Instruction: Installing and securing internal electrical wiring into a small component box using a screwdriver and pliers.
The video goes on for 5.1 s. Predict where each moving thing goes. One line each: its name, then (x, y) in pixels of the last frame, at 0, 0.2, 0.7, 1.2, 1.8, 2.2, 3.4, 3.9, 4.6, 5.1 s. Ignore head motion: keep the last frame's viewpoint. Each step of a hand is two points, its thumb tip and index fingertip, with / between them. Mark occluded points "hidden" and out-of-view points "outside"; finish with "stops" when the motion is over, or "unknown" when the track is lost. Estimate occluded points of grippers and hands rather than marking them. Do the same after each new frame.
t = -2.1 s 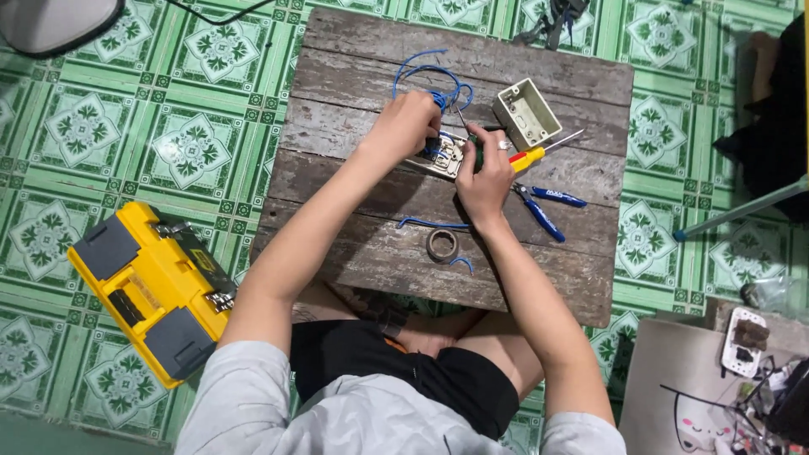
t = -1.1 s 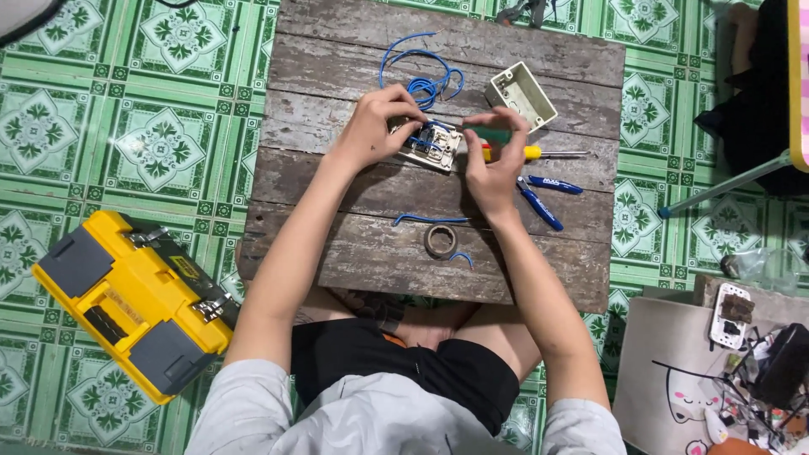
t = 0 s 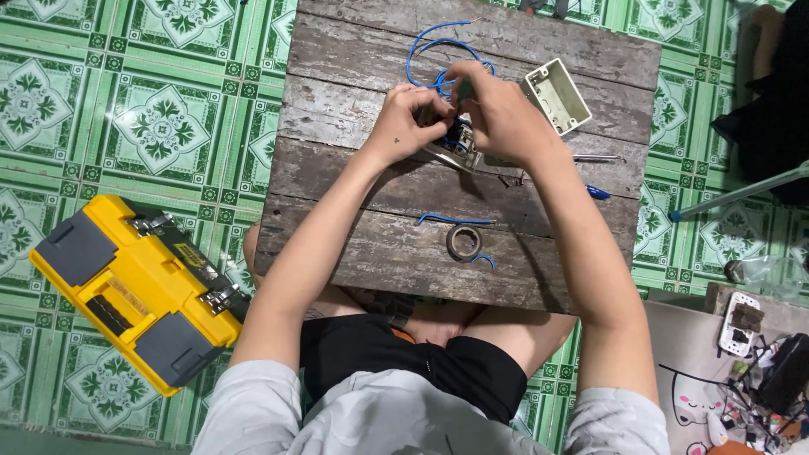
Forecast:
green-handled screwdriver: (463, 91) (464, 92) (478, 95) (501, 105) (487, 120) (480, 120) (538, 102) (546, 127) (545, 134) (547, 145)
white socket plate with blue wires: (453, 143) (453, 142) (450, 143) (454, 140) (450, 143) (449, 144) (453, 143) (458, 141) (461, 143) (471, 148)
left hand: (444, 125)/(446, 118) (443, 126)/(445, 121) (451, 127)/(446, 121) (450, 126)/(446, 123) (450, 127)/(448, 123) (450, 128)/(448, 125) (449, 129)/(445, 126) (454, 166)/(451, 126) (469, 169)/(461, 129) (469, 176)/(466, 136)
right hand: (479, 110)/(453, 73) (479, 115)/(454, 81) (479, 104)/(467, 72) (490, 111)/(519, 73) (477, 121)/(493, 99) (466, 122)/(467, 110) (520, 100)/(551, 78) (539, 130)/(571, 105) (533, 134)/(575, 110) (532, 140)/(575, 124)

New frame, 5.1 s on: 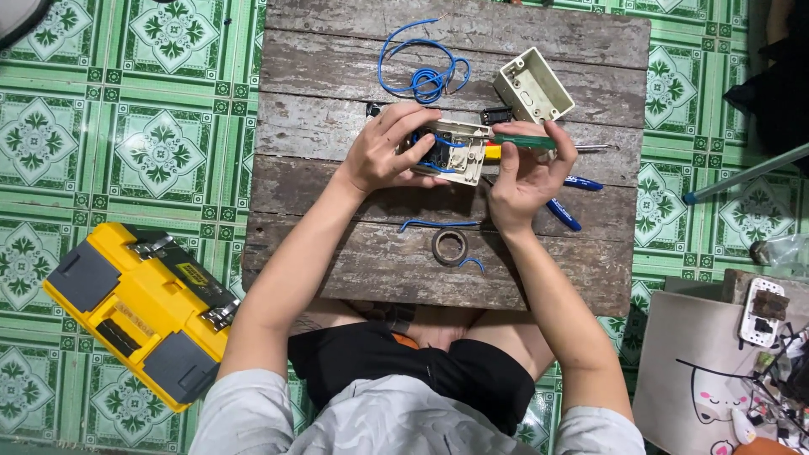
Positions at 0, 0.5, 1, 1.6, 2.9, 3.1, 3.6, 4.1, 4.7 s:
right hand: (506, 137)/(547, 118) (501, 140)/(531, 127) (503, 141)/(530, 126) (515, 142)/(537, 116) (525, 141)/(537, 117) (526, 141)/(536, 117) (526, 142)/(537, 117) (521, 140)/(539, 110) (519, 137)/(539, 110)

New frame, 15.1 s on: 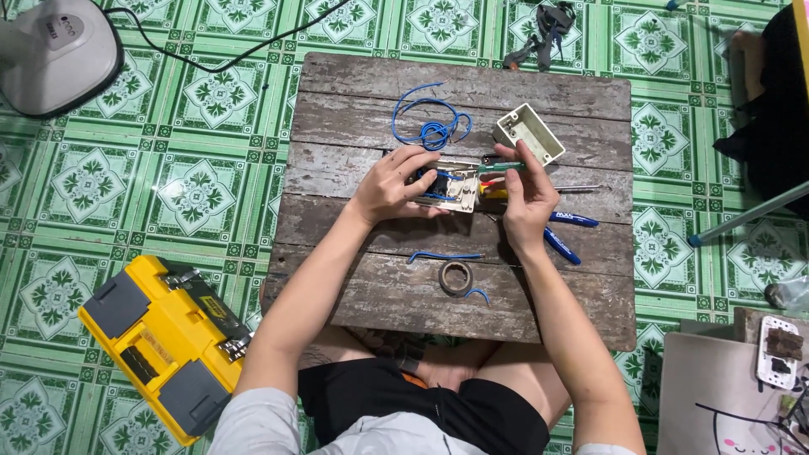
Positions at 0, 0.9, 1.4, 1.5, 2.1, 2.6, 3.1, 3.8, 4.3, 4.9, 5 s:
green-handled screwdriver: (499, 167) (499, 165) (499, 171) (500, 171) (497, 176) (476, 172) (484, 173) (489, 174) (492, 173) (495, 180) (494, 184)
right hand: (515, 168)/(524, 141) (513, 165)/(520, 139) (513, 168)/(520, 145) (514, 169)/(519, 147) (511, 173)/(513, 156) (488, 171)/(490, 156) (492, 170)/(498, 150) (497, 172)/(505, 146) (500, 170)/(505, 146) (500, 183)/(507, 156) (499, 188)/(503, 163)

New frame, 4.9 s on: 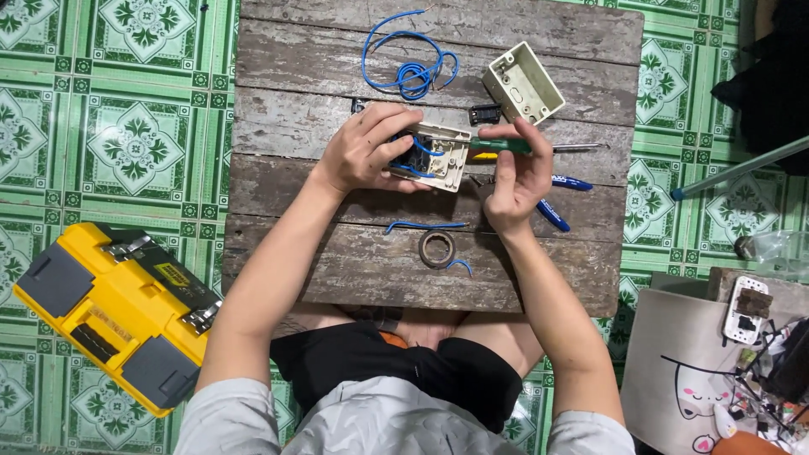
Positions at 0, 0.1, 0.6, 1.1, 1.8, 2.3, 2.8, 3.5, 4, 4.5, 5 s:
green-handled screwdriver: (498, 144) (497, 149) (486, 160) (485, 155) (492, 135) (508, 127) (491, 136) (475, 146) (481, 153) (459, 163) (461, 161)
small black plastic cover: (359, 105) (359, 105) (359, 105) (359, 105) (359, 105) (359, 105) (359, 105) (350, 112) (344, 117) (344, 105) (381, 109)
left hand: (427, 186)/(413, 140) (425, 185)/(414, 141) (421, 186)/(417, 145) (421, 189)/(418, 143) (434, 182)/(424, 141) (431, 172)/(415, 133) (427, 169)/(421, 123) (422, 170)/(420, 110) (357, 107)/(368, 105) (355, 122)/(340, 73) (383, 117)/(366, 82)
right hand: (503, 148)/(515, 116) (503, 154)/(510, 124) (485, 163)/(483, 158) (486, 153)/(483, 149) (490, 133)/(494, 115) (511, 125)/(535, 97) (472, 134)/(494, 101) (459, 141)/(469, 105) (471, 139)/(472, 125) (479, 141)/(468, 134) (478, 143)/(462, 126)

